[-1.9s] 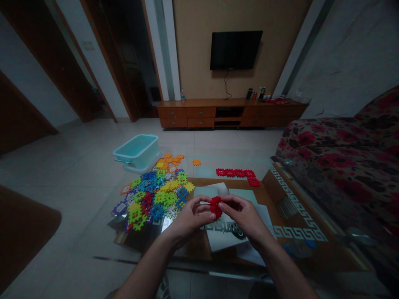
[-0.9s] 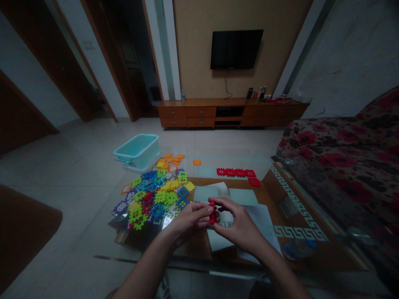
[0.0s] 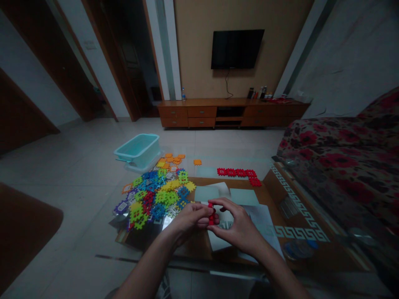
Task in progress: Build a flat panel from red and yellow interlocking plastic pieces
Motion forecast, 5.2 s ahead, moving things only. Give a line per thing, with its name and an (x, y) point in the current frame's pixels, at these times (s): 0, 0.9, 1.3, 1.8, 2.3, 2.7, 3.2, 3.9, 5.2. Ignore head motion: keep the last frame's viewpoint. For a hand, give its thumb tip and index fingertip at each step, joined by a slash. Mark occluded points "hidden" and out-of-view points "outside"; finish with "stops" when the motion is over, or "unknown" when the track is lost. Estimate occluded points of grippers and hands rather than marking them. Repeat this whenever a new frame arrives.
red interlocking plastic piece: (212, 215) (211, 219) (211, 220) (212, 221) (212, 222) (205, 205) (204, 200) stops
left hand: (215, 210)/(216, 214) (213, 209)/(213, 214) (213, 209)/(212, 215) (213, 212)/(212, 219) (213, 212)/(214, 219) (204, 197)/(207, 200) (203, 196)/(204, 196) stops
right hand: (212, 225)/(208, 204) (213, 228)/(207, 207) (215, 229)/(207, 207) (215, 230)/(207, 209) (213, 232)/(208, 210) (210, 219)/(211, 201) (207, 211)/(207, 208) stops

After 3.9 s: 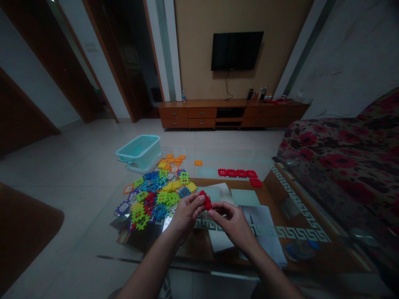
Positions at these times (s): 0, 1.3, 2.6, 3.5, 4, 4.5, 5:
red interlocking plastic piece: (206, 200) (206, 200) (228, 185) (245, 181) stops
left hand: (204, 197)/(206, 195) (205, 196)/(206, 195) (202, 194)/(204, 196) (209, 191)/(217, 197) stops
right hand: (209, 211)/(209, 208) (210, 210)/(210, 208) (231, 194)/(235, 191) (244, 185)/(249, 186) stops

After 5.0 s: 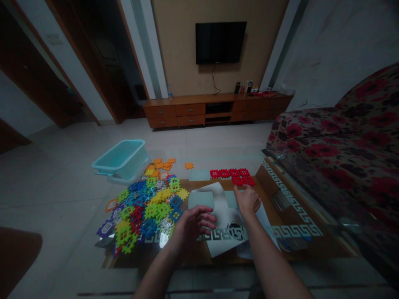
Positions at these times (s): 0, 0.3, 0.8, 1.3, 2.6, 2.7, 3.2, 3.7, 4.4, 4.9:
left hand: (198, 207)/(212, 212) (198, 208)/(212, 212) (198, 208)/(212, 213) (198, 208)/(212, 212) (197, 208)/(212, 213) (196, 208)/(212, 213) (197, 208)/(212, 212) (197, 208)/(212, 213) (205, 201)/(206, 202) (197, 199)/(196, 198)
right hand: (238, 186)/(243, 186) (237, 186)/(243, 187) (238, 186)/(243, 187) (238, 186)/(243, 186) (238, 186)/(243, 186) (238, 186)/(243, 186) (238, 186)/(244, 187) (238, 186)/(244, 187) (237, 194)/(240, 198) (238, 196)/(240, 199)

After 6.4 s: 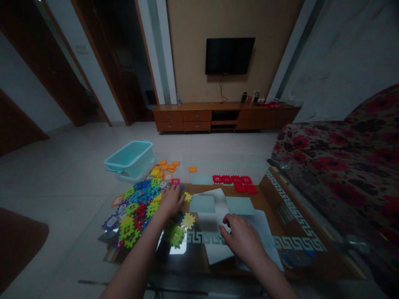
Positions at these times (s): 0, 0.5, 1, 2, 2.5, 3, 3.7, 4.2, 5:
red interlocking plastic piece: (176, 181) (176, 181) (176, 181) (176, 182) (176, 180) (176, 188) (204, 225) stops
red interlocking plastic piece: hidden hidden hidden hidden hidden hidden (138, 214) (140, 210) (144, 204)
left hand: (184, 194)/(182, 187) (183, 195)/(180, 188) (184, 195)/(177, 185) (187, 192)/(182, 187) (186, 188)/(181, 181) (177, 187)/(177, 183) (203, 223)/(199, 220) (163, 212)/(155, 206) (158, 209)/(150, 205)
right hand: (224, 226)/(225, 226) (224, 226)/(225, 226) (223, 227)/(224, 226) (222, 227)/(224, 226) (222, 227)/(223, 227) (222, 226)/(224, 225) (207, 223)/(210, 231) (210, 221)/(213, 229) (211, 222)/(213, 228)

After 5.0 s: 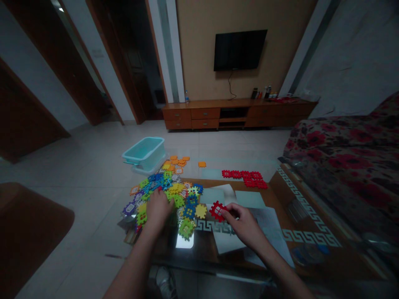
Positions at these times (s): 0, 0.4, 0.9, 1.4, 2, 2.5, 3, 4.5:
red interlocking plastic piece: (218, 211) (218, 211) (218, 211) (220, 212) (223, 206) (223, 206) (218, 201) (216, 210)
red interlocking plastic piece: (160, 191) (169, 188) (177, 195) (190, 195) (210, 206) (211, 205) (207, 201) (212, 209)
left hand: (172, 198)/(164, 195) (168, 192)/(170, 189) (173, 196)/(174, 192) (191, 193)/(188, 194) (209, 205)/(210, 200) (208, 202)/(209, 200) (204, 199)/(203, 197) (214, 214)/(212, 204)
right hand: (222, 210)/(223, 216) (221, 209)/(223, 217) (222, 210)/(223, 217) (222, 208)/(224, 215) (226, 202)/(223, 199) (225, 203)/(225, 202) (224, 206)/(223, 200) (219, 209)/(219, 202)

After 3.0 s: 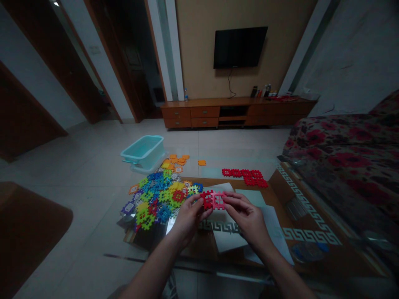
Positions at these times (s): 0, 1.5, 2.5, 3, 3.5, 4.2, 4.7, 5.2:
red interlocking plastic piece: (219, 200) (217, 209) (219, 213) (220, 212) (220, 212) (217, 226) (225, 245) (225, 244)
red interlocking plastic piece: (208, 200) (214, 209) (216, 213) (217, 213) (217, 213) (216, 228) (224, 246) (224, 246)
left hand: (205, 198)/(203, 196) (216, 213)/(212, 203) (215, 215)/(216, 208) (217, 218)/(221, 222) (216, 220)/(221, 223) (202, 229)/(225, 248) (206, 243)/(228, 277) (206, 236)/(224, 276)
right hand: (226, 205)/(224, 199) (220, 208)/(220, 201) (219, 223)/(216, 203) (225, 220)/(219, 202) (224, 221)/(218, 203) (236, 220)/(222, 208) (248, 247)/(225, 224) (245, 249)/(226, 226)

